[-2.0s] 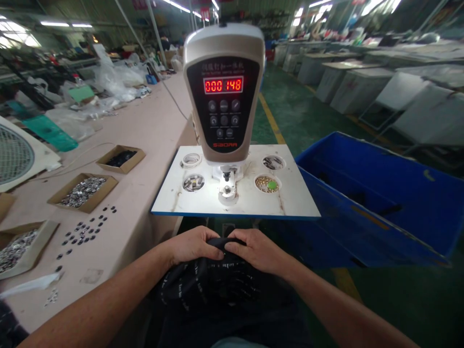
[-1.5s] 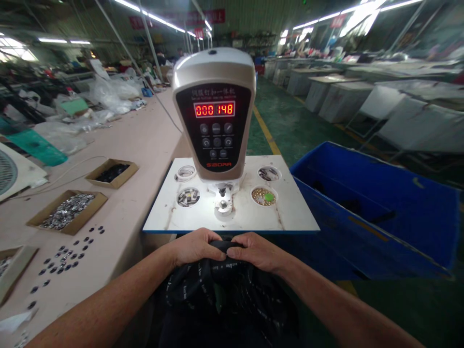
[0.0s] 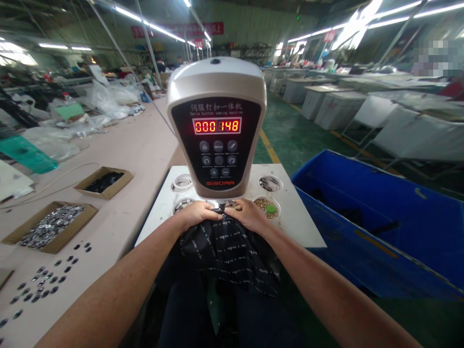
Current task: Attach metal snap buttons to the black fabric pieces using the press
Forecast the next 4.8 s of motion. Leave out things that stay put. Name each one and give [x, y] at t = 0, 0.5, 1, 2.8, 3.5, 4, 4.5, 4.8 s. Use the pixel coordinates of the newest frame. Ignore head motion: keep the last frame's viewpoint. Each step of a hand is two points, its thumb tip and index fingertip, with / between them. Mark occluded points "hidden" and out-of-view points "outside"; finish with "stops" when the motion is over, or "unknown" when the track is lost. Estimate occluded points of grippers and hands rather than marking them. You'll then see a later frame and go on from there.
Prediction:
black printed fabric piece: [228, 251] [225, 251] [225, 252] [333, 188] hidden hidden hidden hidden

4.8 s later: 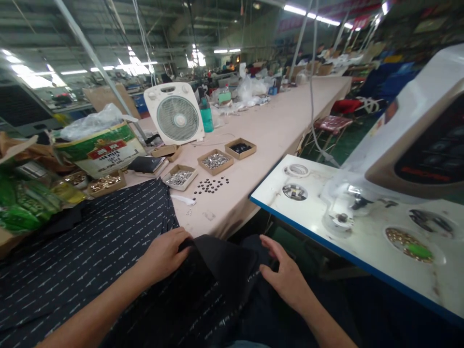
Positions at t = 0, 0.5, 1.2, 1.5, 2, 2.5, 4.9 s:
black printed fabric piece: [207, 290] [230, 293] [234, 288] [236, 290] [236, 288] [234, 287] [254, 288]
left hand: [191, 246]/[192, 247] [234, 274]/[232, 257] [252, 258]/[251, 264] [252, 275]/[249, 272] [251, 265]/[249, 265] [241, 275]/[244, 272] [255, 294]/[257, 297]
right hand: [264, 264]/[259, 239] [245, 262]/[241, 264] [265, 262]/[267, 270] [260, 274]/[262, 272] [258, 266]/[253, 268] [253, 262]/[256, 269] [275, 290]/[271, 273]

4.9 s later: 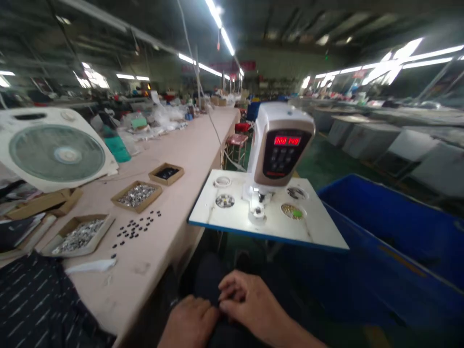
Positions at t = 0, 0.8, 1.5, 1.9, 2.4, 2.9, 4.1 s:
black printed fabric piece: [210, 324] outside outside outside outside outside outside
left hand: [212, 331]/[215, 332] outside outside outside outside outside outside
right hand: [226, 311]/[219, 295] [244, 343]/[228, 311] [240, 343]/[226, 314] outside/[226, 324] outside/[218, 328] outside/[220, 317] outside/[231, 324]

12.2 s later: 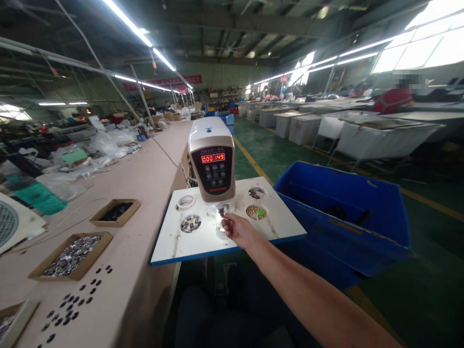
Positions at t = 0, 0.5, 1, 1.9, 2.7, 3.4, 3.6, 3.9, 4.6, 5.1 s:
black printed fabric piece: hidden [214, 347] outside [227, 284] [223, 266] [226, 254] stops
right hand: [223, 214]/[224, 217] [223, 314]/[212, 291] [232, 304]/[247, 313] [228, 245]/[230, 250] [225, 226]/[228, 232] [225, 218]/[231, 224] [225, 218]/[231, 224] [223, 218]/[230, 224] [225, 217]/[227, 219] [225, 217]/[228, 218]

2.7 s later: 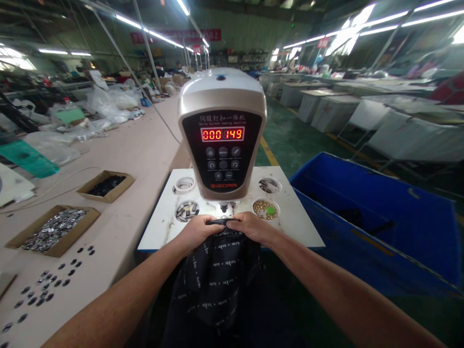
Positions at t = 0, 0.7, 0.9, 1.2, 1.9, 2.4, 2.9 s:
black printed fabric piece: [218, 273] [223, 257] stops
left hand: [224, 228]/[221, 229] [223, 218]/[223, 220] [223, 218]/[223, 219] [222, 218]/[222, 219] [221, 215]/[219, 214] stops
right hand: [226, 225]/[229, 231] [228, 214]/[234, 221] [227, 213]/[234, 221] [226, 213]/[233, 221] [228, 212]/[230, 213] stops

